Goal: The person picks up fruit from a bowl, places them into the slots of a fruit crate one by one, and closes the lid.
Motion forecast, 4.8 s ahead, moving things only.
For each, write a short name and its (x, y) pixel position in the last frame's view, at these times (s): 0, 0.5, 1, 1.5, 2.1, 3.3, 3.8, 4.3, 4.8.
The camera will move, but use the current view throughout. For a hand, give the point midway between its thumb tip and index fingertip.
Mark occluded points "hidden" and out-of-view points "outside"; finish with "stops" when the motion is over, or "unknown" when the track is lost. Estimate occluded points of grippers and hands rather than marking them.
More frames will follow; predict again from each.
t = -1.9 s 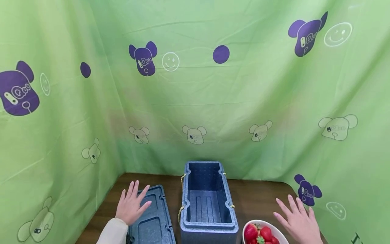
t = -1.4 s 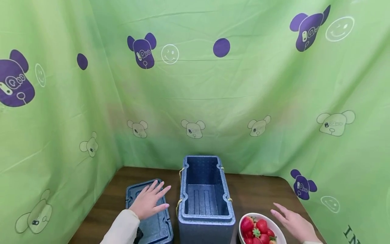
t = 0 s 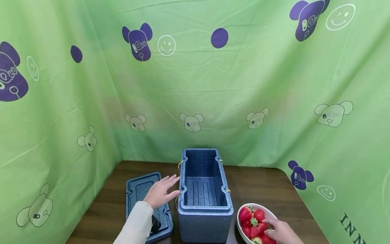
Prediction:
small strawberry with green leaves: hidden hidden hidden hidden (255, 231) (253, 209) (250, 199) (246, 189) (237, 176)
left hand: (190, 184) (194, 188) (196, 189) stops
right hand: (272, 228) (267, 232) (265, 233) (262, 233) (261, 234) (260, 210) (256, 201) (252, 191) (244, 177)

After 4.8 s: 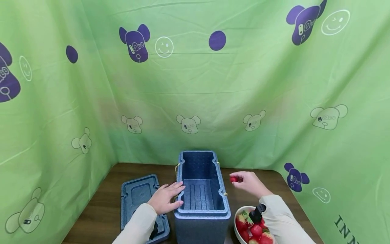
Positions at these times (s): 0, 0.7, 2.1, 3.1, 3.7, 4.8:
small strawberry with green leaves: (235, 179) (218, 172) (199, 178) (207, 188) stops
right hand: (241, 180) (226, 173) (207, 181) (214, 170) (242, 171) (267, 222)

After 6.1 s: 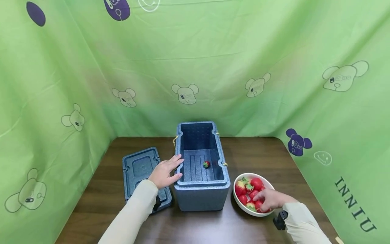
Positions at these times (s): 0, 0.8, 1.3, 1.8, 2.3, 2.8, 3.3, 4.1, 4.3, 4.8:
round red cherry with stem: (259, 203) (259, 201) (260, 195) (258, 186) (256, 179) (254, 166) (240, 158) (224, 155) (222, 155) (215, 154)
right hand: (269, 208) (269, 204) (269, 198) (268, 189) (264, 179) (261, 167) (249, 157) (233, 155) (230, 156) (224, 155)

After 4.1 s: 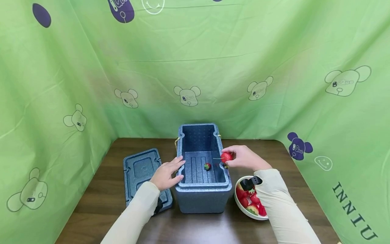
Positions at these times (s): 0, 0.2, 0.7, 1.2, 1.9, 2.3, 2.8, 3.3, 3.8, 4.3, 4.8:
round red cherry with stem: (227, 157) (224, 157) (218, 157) (210, 153) (202, 146) (196, 146) (197, 152) (199, 158) (192, 166) stops
right hand: (234, 158) (232, 158) (226, 157) (218, 155) (210, 149) (204, 148) (204, 154) (208, 161) (209, 159) (217, 153) (237, 154)

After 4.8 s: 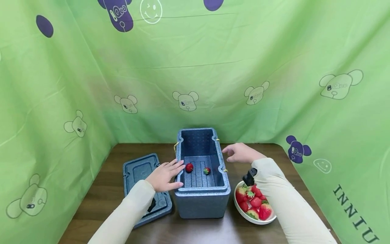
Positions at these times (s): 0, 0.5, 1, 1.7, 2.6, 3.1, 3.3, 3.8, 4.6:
large strawberry with yellow top: (241, 195) (241, 195) (241, 195) (241, 195) (243, 196) (245, 190) (245, 184) (240, 174) (234, 165)
right hand: (235, 157) (253, 172) (259, 192) (250, 194) (251, 195) (252, 188) (253, 182) (248, 172) (241, 163)

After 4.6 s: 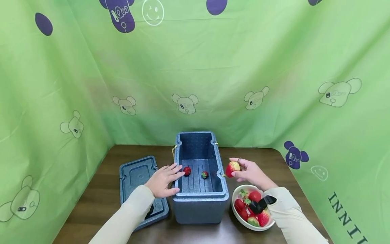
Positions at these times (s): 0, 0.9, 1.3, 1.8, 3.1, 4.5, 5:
large strawberry with yellow top: (232, 169) (221, 162) (209, 155) (197, 156) (193, 168) (206, 191) (206, 191)
right hand: (240, 167) (229, 160) (217, 153) (204, 155) (200, 168) (251, 175) (252, 200)

